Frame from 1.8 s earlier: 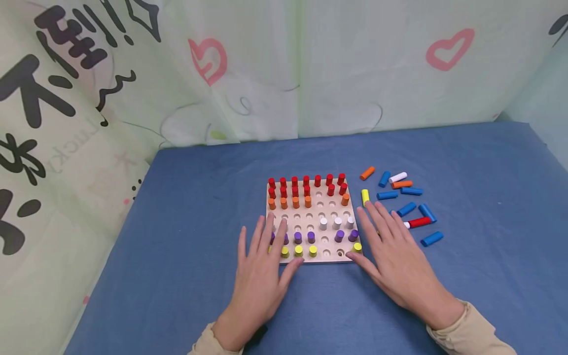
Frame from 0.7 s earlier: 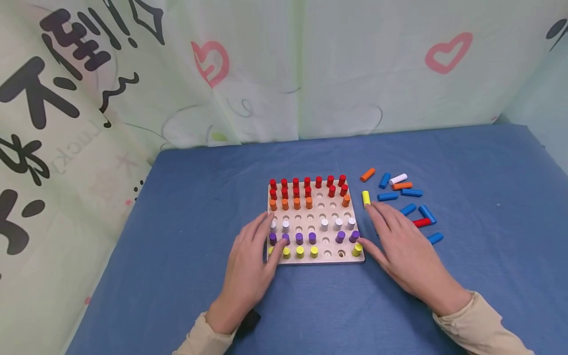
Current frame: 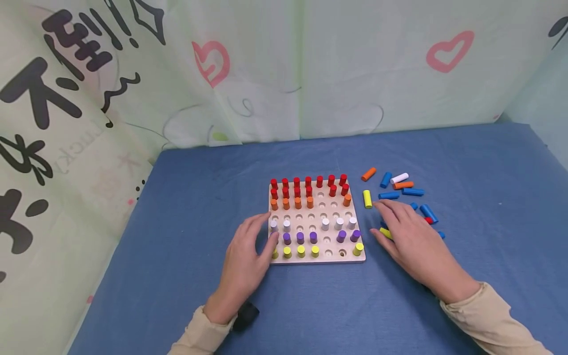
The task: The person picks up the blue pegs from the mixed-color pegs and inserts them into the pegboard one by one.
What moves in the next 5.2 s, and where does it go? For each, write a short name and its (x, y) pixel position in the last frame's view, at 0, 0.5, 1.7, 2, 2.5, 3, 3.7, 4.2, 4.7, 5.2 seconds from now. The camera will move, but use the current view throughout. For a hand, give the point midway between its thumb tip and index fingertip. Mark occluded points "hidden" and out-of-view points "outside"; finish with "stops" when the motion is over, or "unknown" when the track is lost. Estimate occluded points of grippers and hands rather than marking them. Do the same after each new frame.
blue cylindrical peg: hidden (386, 221) (386, 221) (386, 221) (386, 221) (383, 222) (382, 219) (381, 216) (380, 213) (378, 210)
left hand: (283, 225) (280, 222) stops

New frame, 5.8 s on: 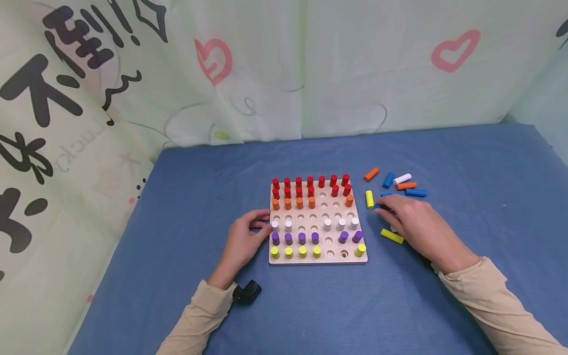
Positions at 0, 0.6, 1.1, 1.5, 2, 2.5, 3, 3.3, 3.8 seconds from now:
blue cylindrical peg: (377, 207) (373, 204) (370, 204) (366, 201) (362, 201) (355, 202) (350, 202) (345, 202) (335, 200)
right hand: (380, 210) (376, 208) (372, 207) (369, 204) (366, 203) (359, 202) (355, 202) (350, 202) (342, 199)

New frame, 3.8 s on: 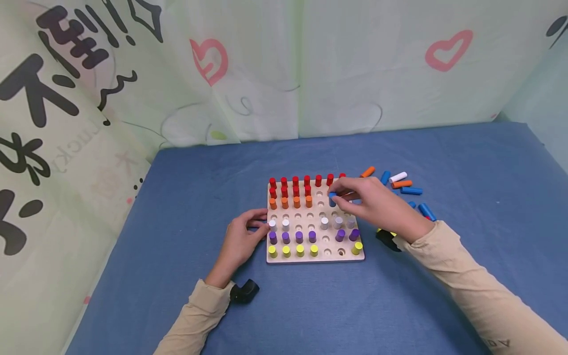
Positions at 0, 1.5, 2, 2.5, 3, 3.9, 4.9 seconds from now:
blue cylindrical peg: (332, 199) (309, 201) (302, 202) (294, 203) (288, 204) (280, 207) (274, 211)
right hand: (338, 197) (315, 199) (308, 202) (300, 203) (294, 204) (286, 206) (280, 210)

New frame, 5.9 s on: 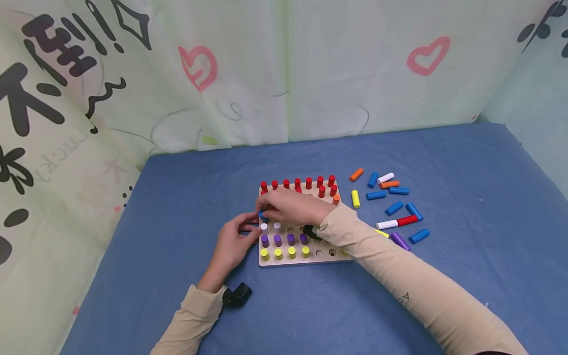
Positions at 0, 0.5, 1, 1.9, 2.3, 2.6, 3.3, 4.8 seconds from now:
right hand: (269, 217) (269, 217) (271, 213) (286, 206) (295, 202) (304, 199) (321, 197) (351, 193)

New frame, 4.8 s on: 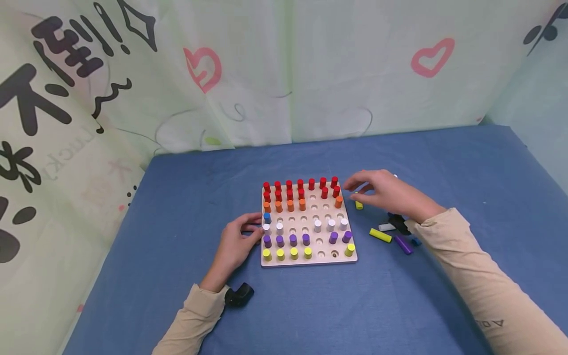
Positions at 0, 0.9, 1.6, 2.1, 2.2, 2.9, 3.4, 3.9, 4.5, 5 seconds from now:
blue cylindrical peg: (380, 196) (380, 196) (380, 196) (378, 199) (377, 199) (377, 199) (374, 198) (372, 196) (368, 194) (361, 192)
right hand: (353, 194) (368, 196) (375, 198) (378, 200) (378, 200) (378, 201) (375, 199) (374, 197) (371, 196) (364, 195)

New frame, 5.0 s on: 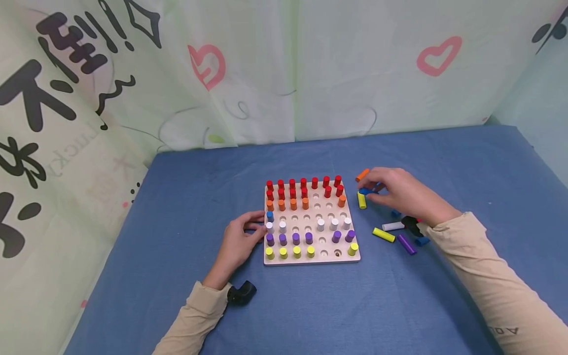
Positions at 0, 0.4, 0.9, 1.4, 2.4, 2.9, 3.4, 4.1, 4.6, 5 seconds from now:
blue cylindrical peg: (366, 191) (359, 189) (351, 190) (339, 190) (323, 194) (315, 195) (306, 198) (295, 201) (289, 204) (285, 206)
right hand: (368, 195) (362, 193) (354, 194) (343, 195) (329, 199) (321, 200) (311, 202) (301, 205) (295, 207) (291, 210)

